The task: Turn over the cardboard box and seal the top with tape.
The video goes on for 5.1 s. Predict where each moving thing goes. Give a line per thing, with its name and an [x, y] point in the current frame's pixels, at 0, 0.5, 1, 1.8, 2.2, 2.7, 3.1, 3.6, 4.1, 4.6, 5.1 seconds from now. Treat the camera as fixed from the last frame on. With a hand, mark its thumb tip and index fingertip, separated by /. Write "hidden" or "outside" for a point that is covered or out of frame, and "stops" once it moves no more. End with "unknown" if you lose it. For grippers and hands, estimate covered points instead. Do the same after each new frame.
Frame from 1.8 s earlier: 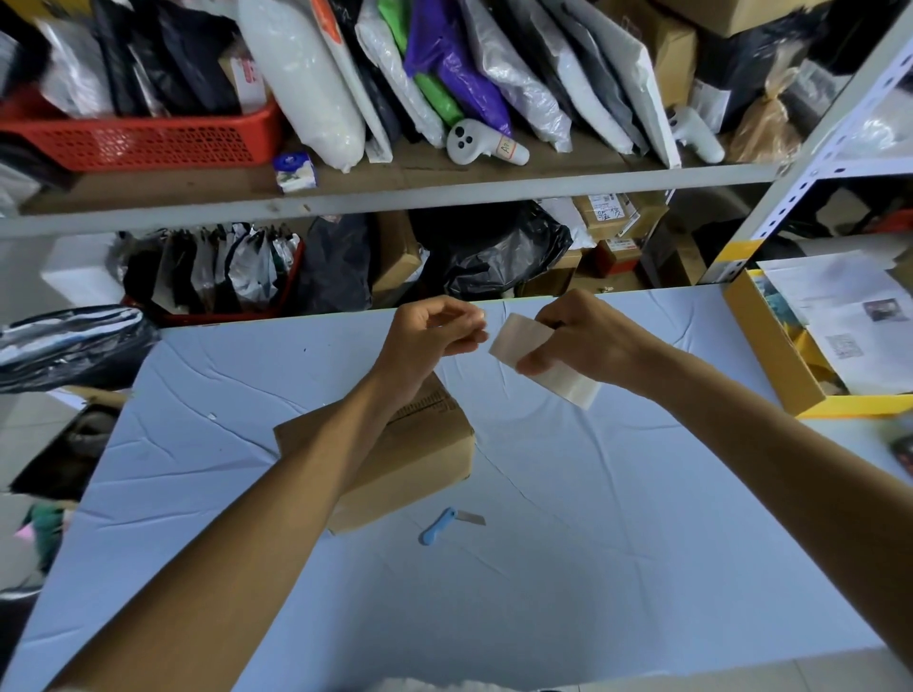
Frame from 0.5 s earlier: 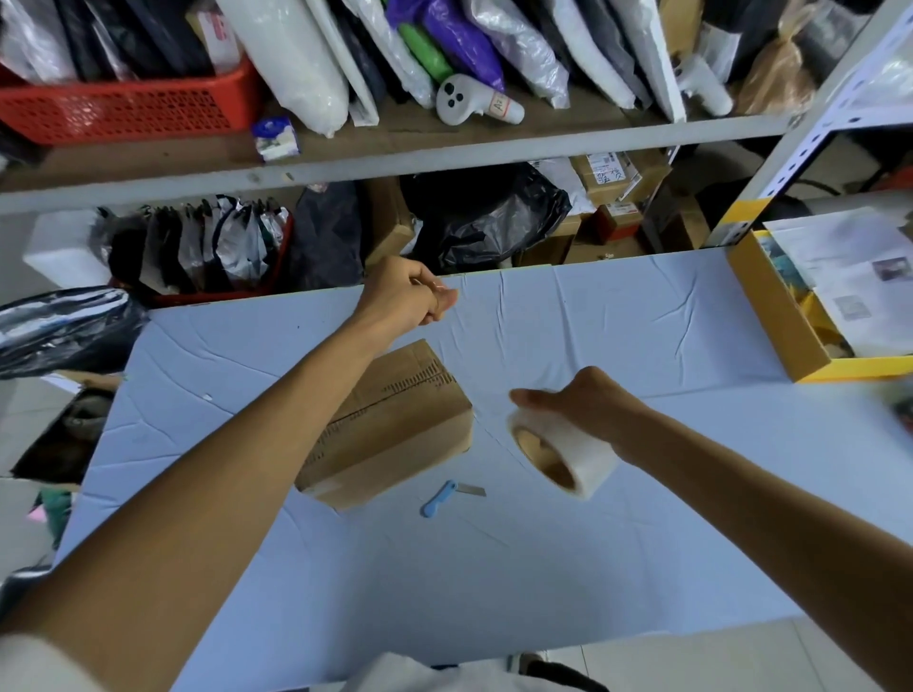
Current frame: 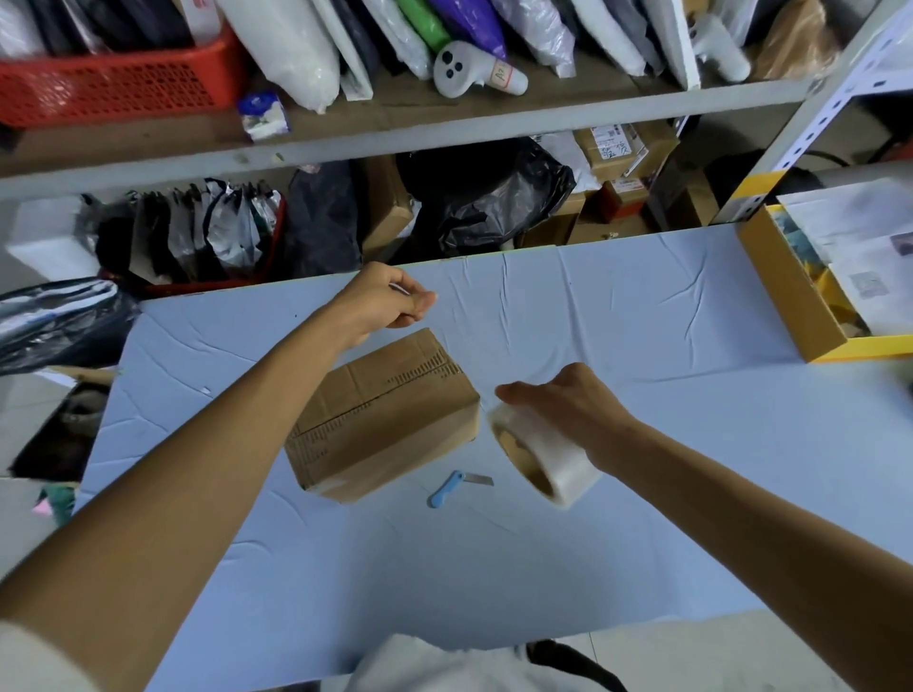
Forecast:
roll of clear tape: [544, 454] [515, 458] [541, 476] [535, 480] [532, 477] [536, 485] [532, 481] [537, 475] [535, 471] [532, 442] [559, 487]
left hand: [432, 299]/[427, 299] [410, 307]/[413, 299] [403, 305]/[410, 297] [428, 322]/[416, 313] [436, 317]/[404, 284] [436, 340]/[449, 337] [447, 352]/[459, 339] [443, 345]/[467, 344] [465, 378]/[476, 361] [479, 358]/[485, 364] [481, 369]/[487, 376]
right hand: [500, 384]/[537, 403] [484, 392]/[514, 418] [503, 400]/[535, 422] [503, 411]/[539, 436] [494, 412]/[540, 433] [502, 421]/[546, 443] [501, 419]/[542, 443] [505, 412]/[549, 436] [504, 409]/[542, 437] [502, 397]/[524, 392] [499, 435]/[514, 439]

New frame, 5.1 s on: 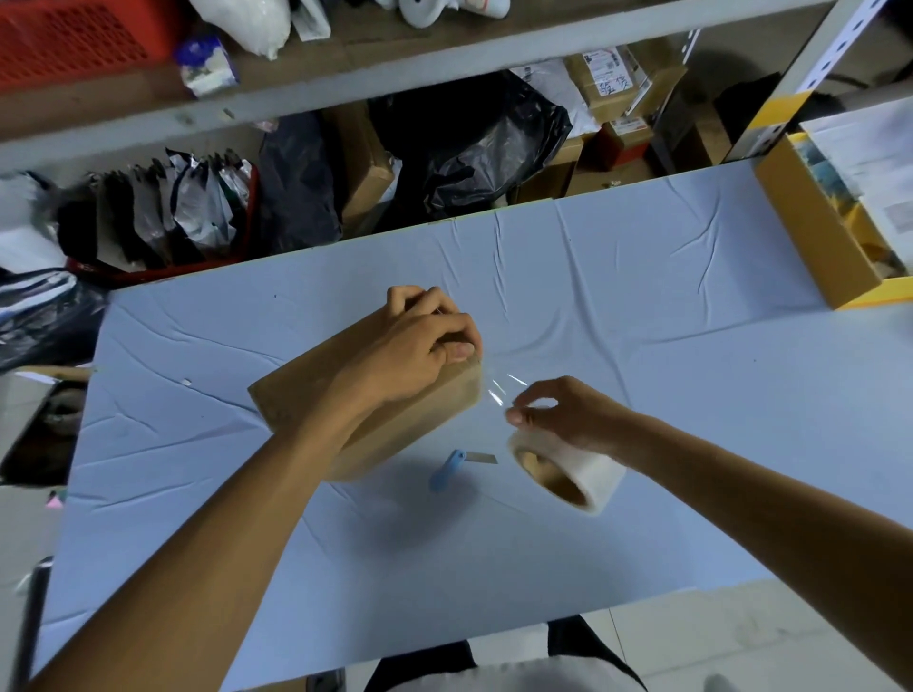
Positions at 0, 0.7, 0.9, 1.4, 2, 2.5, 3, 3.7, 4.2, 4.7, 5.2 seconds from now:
brown cardboard box: [371, 387] [374, 384] [378, 385] [374, 380] [370, 357] stops
roll of clear tape: [566, 465] [569, 458] [581, 495] [581, 445] [567, 441] [572, 457] [568, 472] [569, 468] [574, 461] [569, 451] [582, 448]
small blue box cutter: [452, 467] [452, 467] [452, 467] [452, 467] [452, 467] [452, 467] [464, 460] [433, 347] [454, 332] [459, 342] [454, 362]
left hand: [473, 342]/[480, 349] [477, 339]/[489, 351] [483, 342]/[496, 350] [463, 357]/[485, 327] [464, 344]/[488, 304] [472, 379]/[475, 369] [472, 458]/[452, 449] [465, 339]/[445, 350] [479, 323]/[463, 338] [475, 332]/[463, 346] [464, 362]/[451, 372]
right hand: [498, 414]/[515, 416] [537, 427]/[527, 422] [529, 436]/[521, 443] [543, 403]/[536, 405] [533, 400]/[539, 403] [531, 403]/[539, 408] [529, 407]/[529, 405] [530, 407]/[532, 407] [524, 404]/[532, 410] [519, 398]/[522, 400] [537, 391]/[538, 395]

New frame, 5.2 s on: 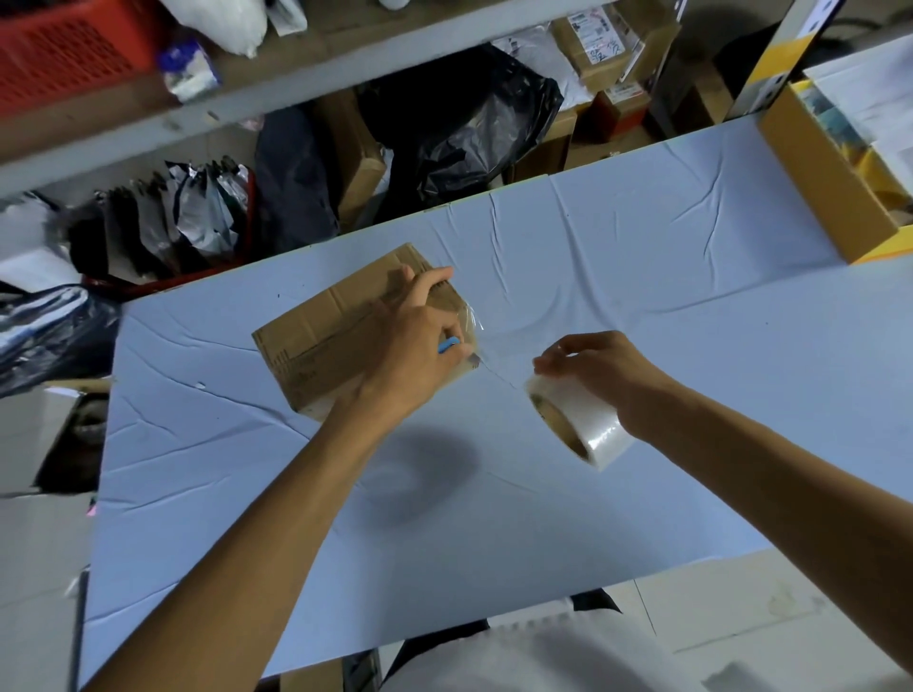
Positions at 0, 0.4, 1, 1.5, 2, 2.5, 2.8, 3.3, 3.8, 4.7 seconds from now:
roll of clear tape: [581, 418] [579, 414] [588, 420] [590, 402] [586, 384] [583, 392] stops
small blue box cutter: [451, 344] [462, 341] [459, 336] [462, 340] [482, 425] [477, 432] [465, 439] stops
left hand: [461, 343]/[449, 353] [487, 346]/[474, 349] [483, 340]/[472, 341] [483, 345]/[468, 346] [500, 438]/[480, 421] [506, 435]/[480, 412] [457, 299]/[451, 283] [465, 313]/[458, 283] [466, 317]/[454, 291] [472, 319]/[450, 277]
right hand: [536, 366]/[537, 370] [538, 368]/[539, 377] [546, 431]/[555, 395] [572, 422]/[568, 337] [572, 418]/[559, 339] [557, 434]/[552, 355] [510, 306]/[503, 312] [477, 331]/[482, 315] [494, 321]/[504, 301] [461, 313]/[465, 336]

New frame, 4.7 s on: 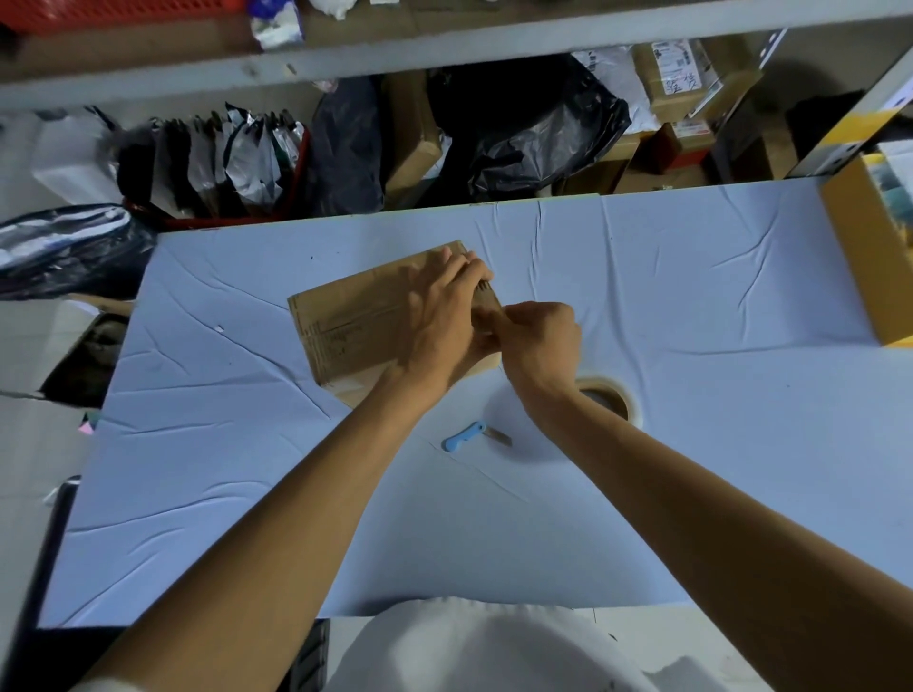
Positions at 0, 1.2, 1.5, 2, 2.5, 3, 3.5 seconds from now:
brown cardboard box: [395, 325] [416, 295] [430, 271] [431, 229] [436, 246] [448, 283] [463, 316]
left hand: [503, 321]/[490, 275] [353, 275]/[334, 266] [342, 234]/[328, 265] [381, 323]/[348, 252] [374, 312]/[339, 249] [384, 332]/[345, 315] [402, 371]/[375, 351]
right hand: [495, 312]/[493, 336] [494, 282]/[492, 263] [533, 224]/[518, 250] [566, 280]/[553, 248] [545, 296]/[545, 261] [497, 320]/[532, 299] [499, 364]/[539, 341]

